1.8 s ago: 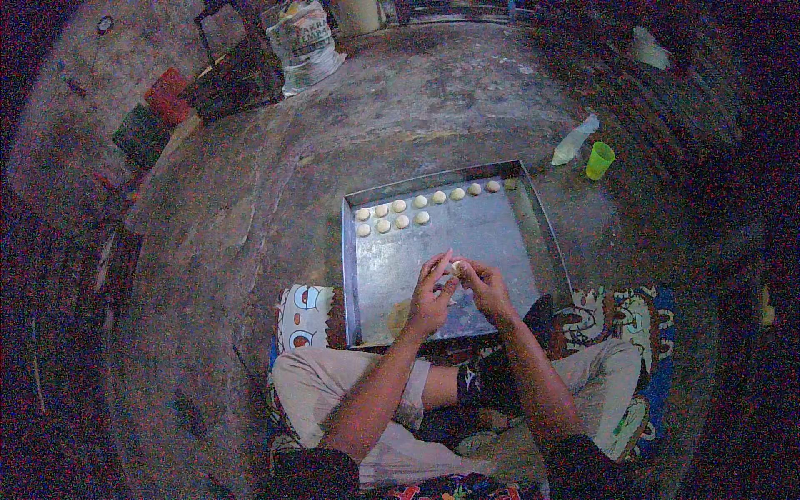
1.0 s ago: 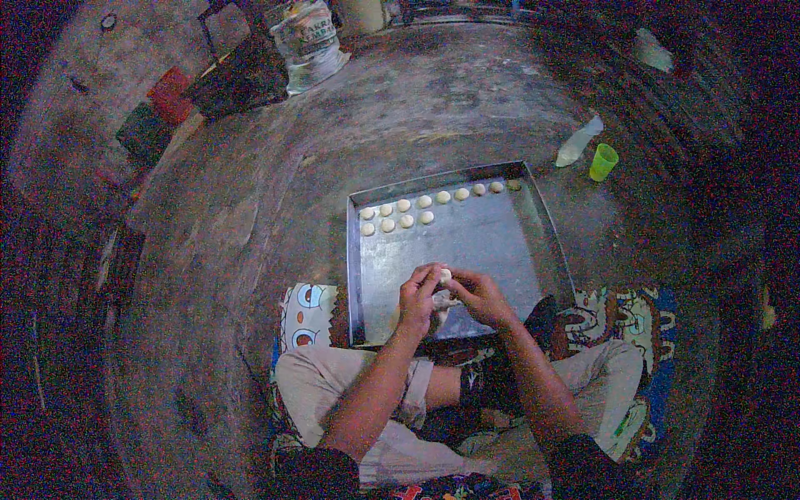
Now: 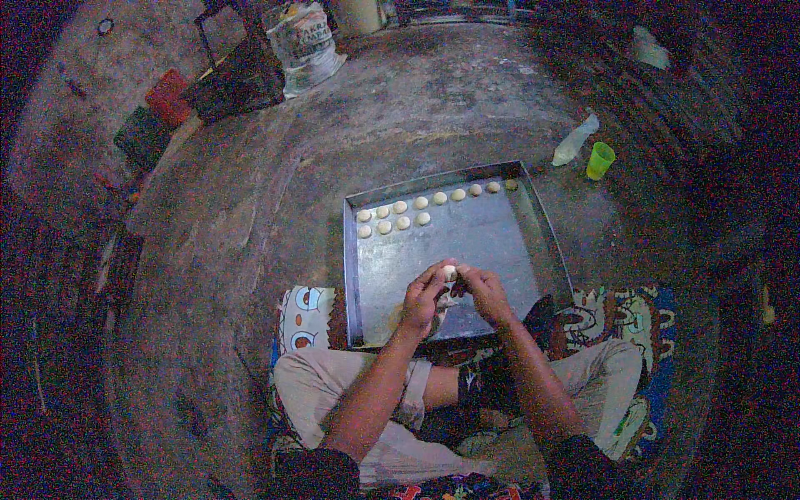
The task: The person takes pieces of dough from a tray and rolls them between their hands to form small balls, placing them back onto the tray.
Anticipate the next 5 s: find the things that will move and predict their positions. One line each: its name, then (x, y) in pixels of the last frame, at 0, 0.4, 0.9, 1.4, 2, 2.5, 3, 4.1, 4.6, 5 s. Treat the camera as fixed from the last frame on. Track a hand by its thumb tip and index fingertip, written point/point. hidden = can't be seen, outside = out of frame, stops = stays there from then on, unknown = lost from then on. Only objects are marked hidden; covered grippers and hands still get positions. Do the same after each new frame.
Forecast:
right hand: (459, 269)/(452, 281) (455, 271)/(450, 283) (462, 269)/(454, 263) (460, 270)/(453, 265) (459, 268)/(449, 270) (457, 273)/(446, 275) (457, 276)/(450, 276) (464, 266)/(454, 286) stops

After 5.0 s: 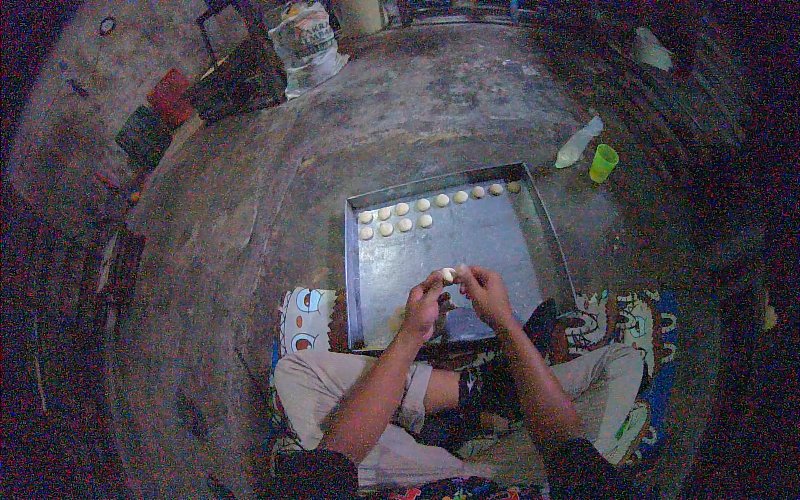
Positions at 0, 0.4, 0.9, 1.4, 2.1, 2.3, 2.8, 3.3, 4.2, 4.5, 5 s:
small dough ball: (448, 274) (447, 276) (458, 276) (452, 282) (454, 276) (451, 280) (469, 273) (465, 270) (460, 272) (461, 272) (465, 277)
left hand: (439, 275)/(450, 276) (438, 276)/(454, 276) (448, 277)/(454, 270) (445, 280)/(453, 279) (447, 278)/(448, 272) (445, 278)/(444, 275) (456, 291)/(465, 276) (459, 285)/(456, 265) (459, 282)/(456, 264) (462, 285)/(458, 266) (465, 287)/(467, 267)
right hand: (461, 270)/(457, 283) (461, 274)/(462, 273) (460, 283)/(462, 271) (452, 290)/(457, 277) (458, 282)/(458, 272) (457, 285)/(457, 274) (471, 273)/(468, 268) (476, 268)/(467, 264) (471, 272)/(458, 276) (465, 274)/(456, 276) (473, 273)/(464, 270)

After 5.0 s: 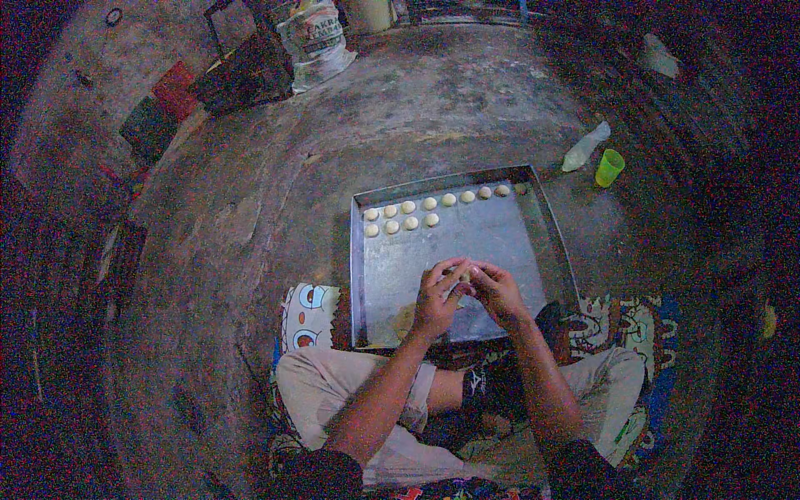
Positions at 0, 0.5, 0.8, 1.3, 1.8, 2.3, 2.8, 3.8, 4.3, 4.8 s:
small dough ball: (466, 274) (464, 271) (458, 265) (460, 266) (457, 269) (471, 269) (477, 266) (476, 267) (487, 263) (479, 267)
left hand: (466, 284)/(467, 264) (457, 277)/(458, 258) (452, 275)/(452, 261) (456, 283)/(455, 263) (454, 279)/(452, 264) (447, 272)/(444, 259) (446, 275)/(450, 269) (451, 275)/(455, 272) (456, 277)/(459, 274) (457, 276)/(461, 275)
right hand: (474, 270)/(465, 267) (472, 268)/(460, 268) (465, 269)/(455, 264) (469, 270)/(461, 265) (471, 267)/(460, 269) (477, 265)/(463, 260) (480, 261)/(466, 256) (488, 253)/(472, 258) (490, 258)/(475, 265) (485, 260)/(478, 264)

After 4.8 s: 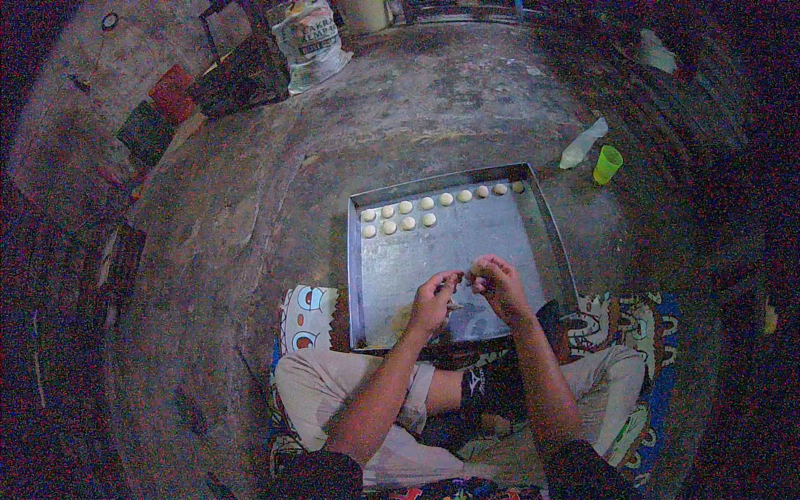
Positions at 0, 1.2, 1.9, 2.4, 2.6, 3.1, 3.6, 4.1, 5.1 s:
small dough ball: (478, 267) (473, 269) (474, 279) (468, 273) (467, 272) (464, 279) (475, 261) (479, 209) (468, 241)
right hand: (483, 261)/(476, 265) (474, 265)/(473, 273) (467, 278)/(468, 278) (466, 278)/(467, 260) (465, 281)/(466, 267) (462, 283)/(469, 283) (464, 276)/(459, 295) (489, 268)/(496, 257) (464, 246)/(471, 239)

